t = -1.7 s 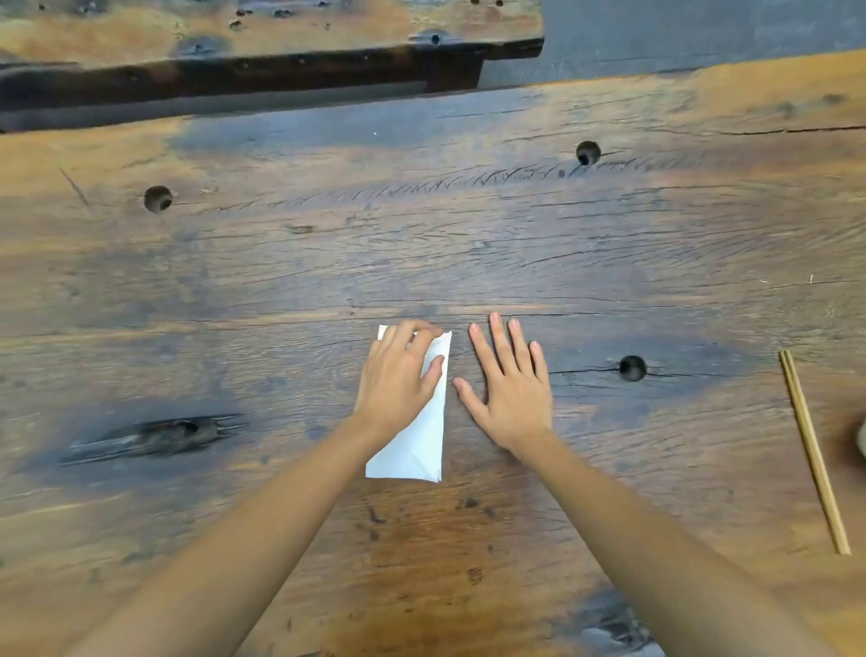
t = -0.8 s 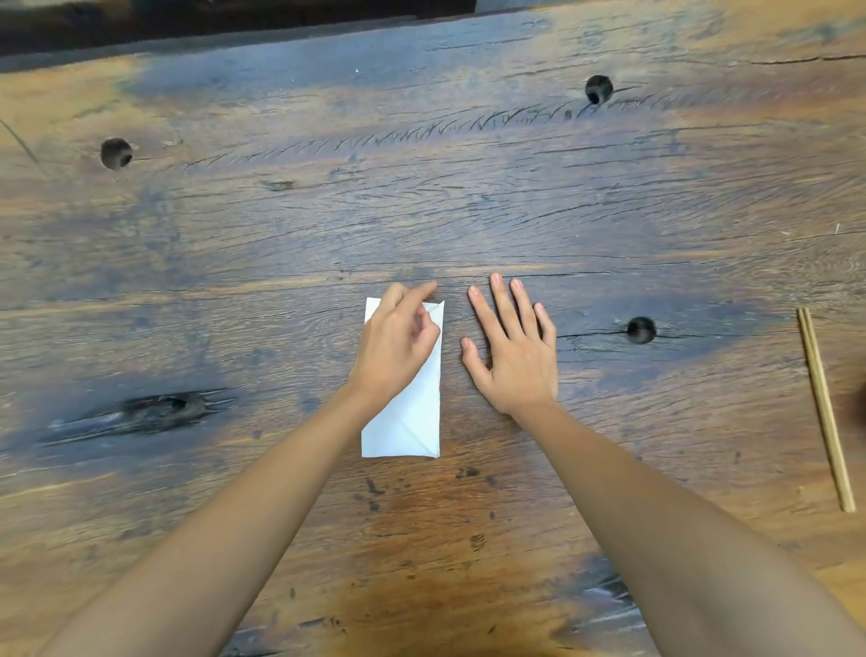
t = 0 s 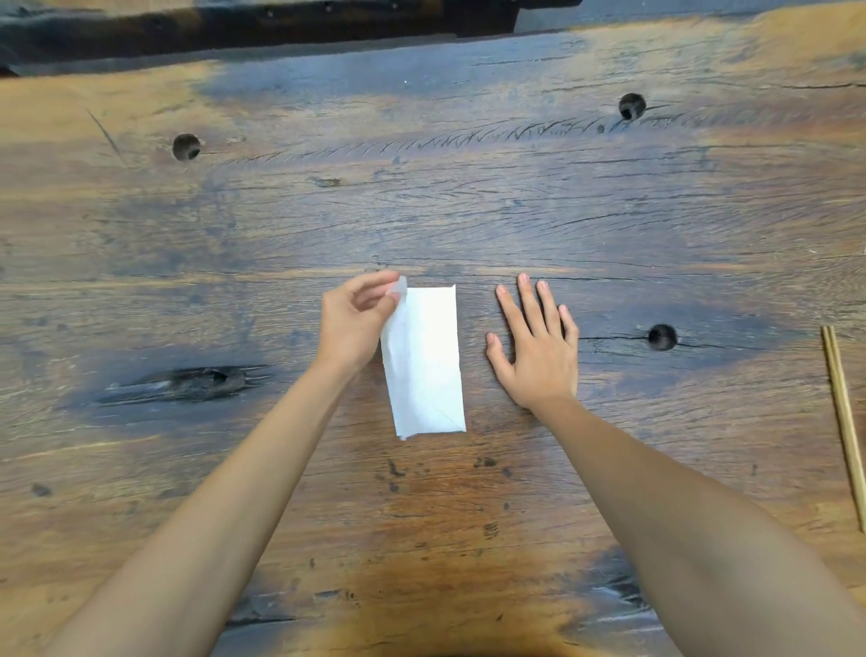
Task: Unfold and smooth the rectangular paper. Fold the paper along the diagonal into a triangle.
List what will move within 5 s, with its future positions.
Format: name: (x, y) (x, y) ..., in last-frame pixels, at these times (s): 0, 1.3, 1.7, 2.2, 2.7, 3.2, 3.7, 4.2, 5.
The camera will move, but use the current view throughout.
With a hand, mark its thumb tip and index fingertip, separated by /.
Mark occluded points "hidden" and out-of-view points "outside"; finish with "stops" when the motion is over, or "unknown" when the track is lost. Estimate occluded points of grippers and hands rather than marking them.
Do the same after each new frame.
white paper napkin: (422, 359) (424, 354) (432, 355) (431, 353) (438, 351) (436, 351) (436, 351) (438, 351) (456, 364)
left hand: (392, 299)/(392, 279) (483, 388)/(474, 315) (411, 407)/(404, 293) (395, 409)/(373, 291) (424, 348)/(406, 300) (371, 326)/(355, 293) (384, 317)/(347, 303) (388, 321)/(381, 314) (401, 340)/(402, 327)
right hand: (497, 333)/(509, 286) (500, 332)/(513, 286) (466, 401)/(471, 303) (473, 389)/(479, 300) (440, 350)/(461, 297) (518, 362)/(565, 318) (511, 418)/(574, 363) stops

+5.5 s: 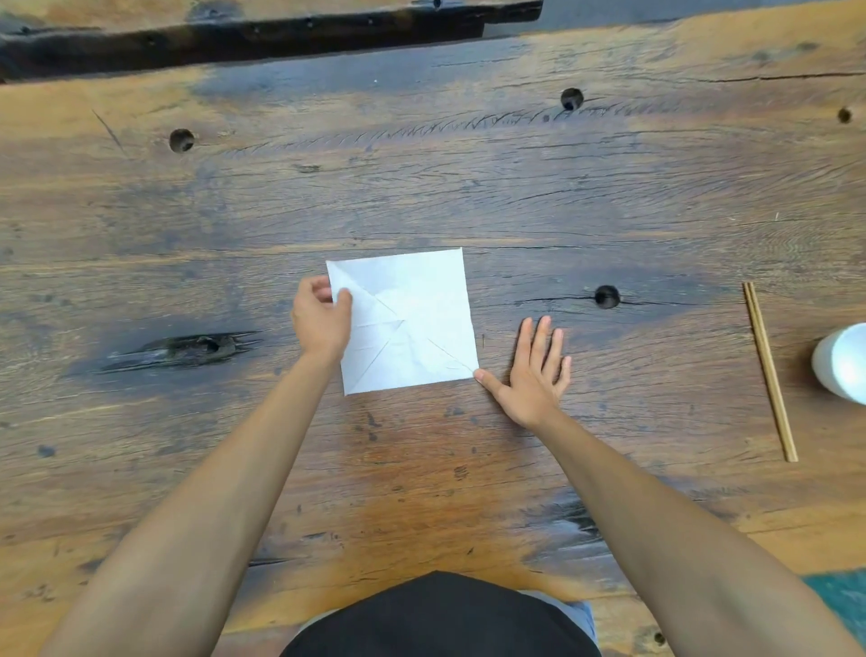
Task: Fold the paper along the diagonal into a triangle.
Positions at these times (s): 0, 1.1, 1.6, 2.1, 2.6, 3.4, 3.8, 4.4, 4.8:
white paper napkin: (403, 320) (409, 319) (439, 329) (434, 337) stops
left hand: (347, 290)/(329, 285) (357, 301)/(346, 295) (419, 344)/(426, 325) (441, 379)/(449, 363) (452, 380)/(455, 365) (456, 380)/(456, 366) (444, 378)/(440, 341) (429, 375)/(383, 350) (454, 367)/(382, 355)

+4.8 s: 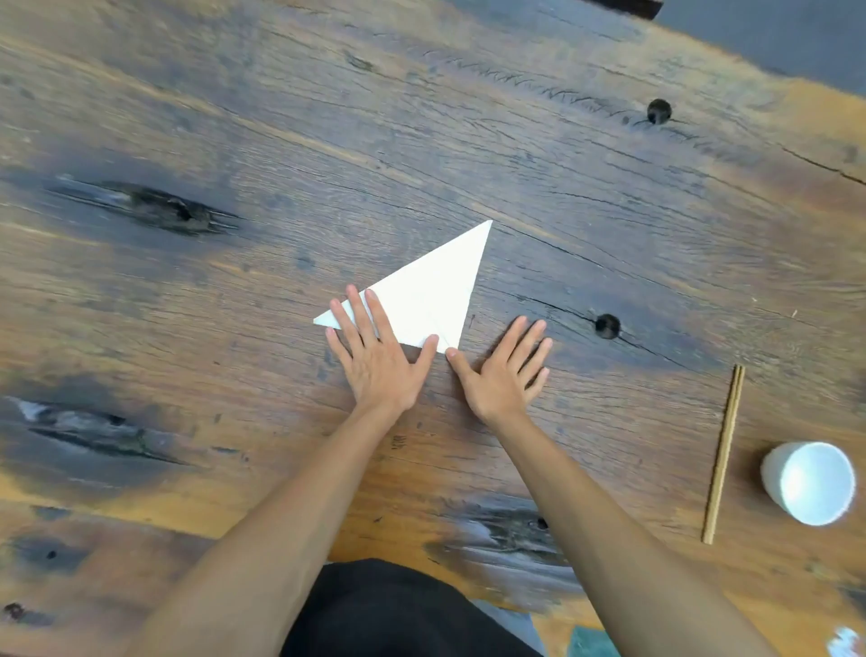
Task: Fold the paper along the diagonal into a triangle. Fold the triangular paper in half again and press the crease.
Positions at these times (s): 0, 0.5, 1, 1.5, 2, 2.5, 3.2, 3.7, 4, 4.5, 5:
white paper napkin: (421, 298) (417, 297) (418, 298) (419, 298) (416, 297) (419, 302) (418, 308) (418, 304) (387, 312) stops
left hand: (433, 336)/(364, 296) (425, 334)/(364, 297) (407, 329)/(363, 298) (379, 333)/(340, 301) (393, 322)/(368, 285) (385, 331)/(347, 294) (399, 326)/(398, 282) (390, 317)/(395, 277) (333, 342)/(343, 313) (298, 362)/(310, 325) (293, 361)/(309, 325)
right hand: (449, 345)/(523, 320) (432, 307)/(423, 266) (440, 284)/(434, 242) (470, 273)/(462, 237) (405, 301)/(399, 259) (443, 294)/(438, 244) (473, 273)/(476, 237) (457, 270)/(461, 239) (407, 321)/(400, 308) (354, 335)/(355, 323) (341, 333)/(348, 321)

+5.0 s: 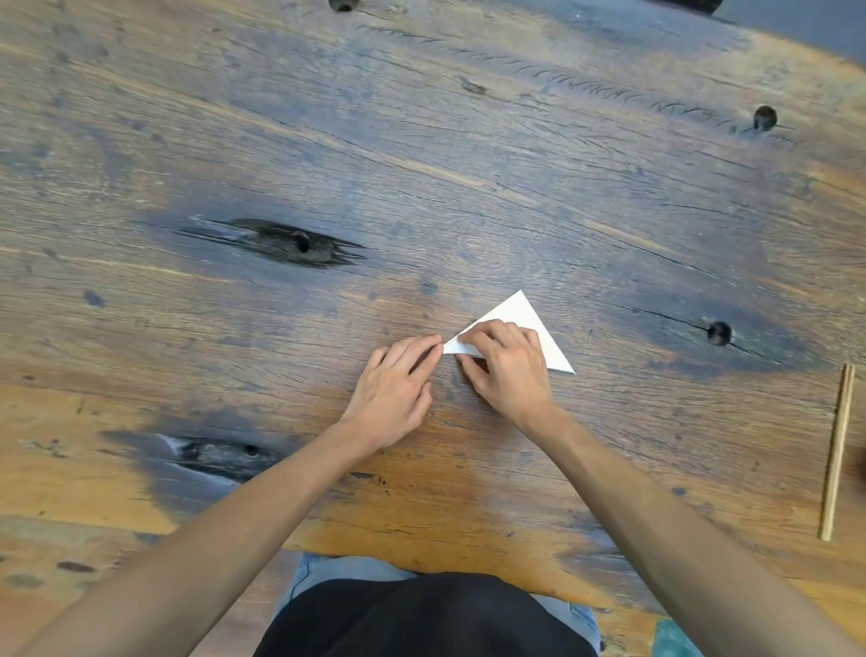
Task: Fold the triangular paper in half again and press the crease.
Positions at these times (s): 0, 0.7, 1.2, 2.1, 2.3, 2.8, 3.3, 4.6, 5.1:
left hand: (425, 385)/(433, 349) (422, 386)/(432, 351) (423, 385)/(434, 350) (435, 387)/(443, 345) (436, 384)/(443, 344) (437, 376)/(440, 339) (510, 324)/(515, 291) (504, 330)/(520, 290) (483, 331)/(501, 288)
right hand: (466, 355)/(471, 343) (462, 348)/(461, 342) (459, 355)/(460, 343) (482, 360)/(489, 318) (485, 353)/(497, 309) (498, 342)/(515, 304) (523, 343)/(539, 309) (516, 347)/(528, 307) (538, 382)/(549, 341)

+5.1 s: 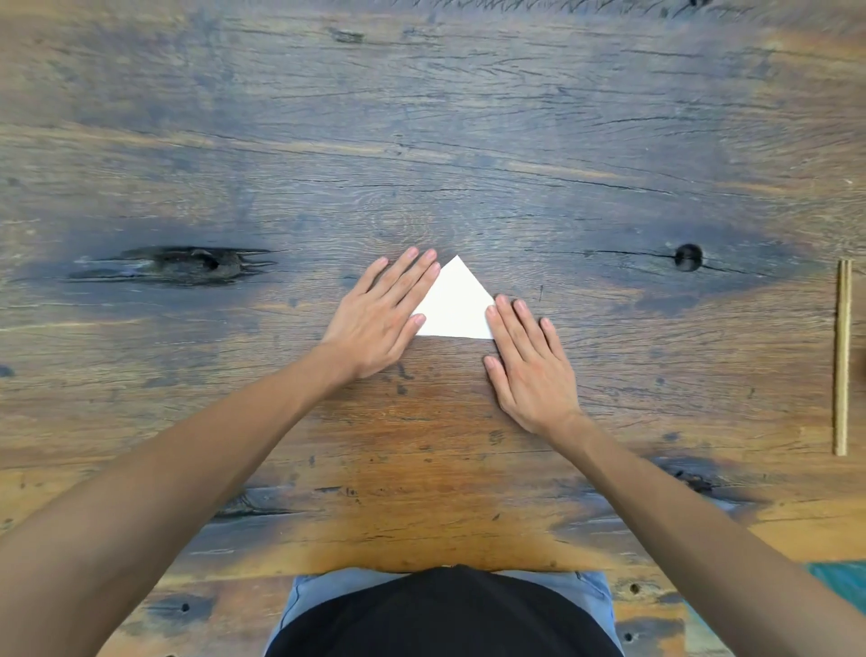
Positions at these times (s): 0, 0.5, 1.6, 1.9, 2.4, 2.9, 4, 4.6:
white paper napkin: (456, 309) (452, 309) (429, 315) (429, 314) (425, 317) (442, 301) (751, 441) (829, 396)
left hand: (421, 312)/(430, 262) (449, 307)/(451, 255) (368, 337)/(352, 292) (428, 327)/(398, 266) (420, 318)/(389, 260) (423, 295)/(430, 291) (675, 436)/(682, 434) (811, 345)/(797, 344)
right hand: (495, 353)/(499, 306) (463, 325)/(466, 275) (502, 338)/(505, 296) (441, 295)/(448, 249) (423, 283)/(426, 277) (460, 296)/(454, 280) (806, 454)/(812, 458) (835, 430)/(843, 437)

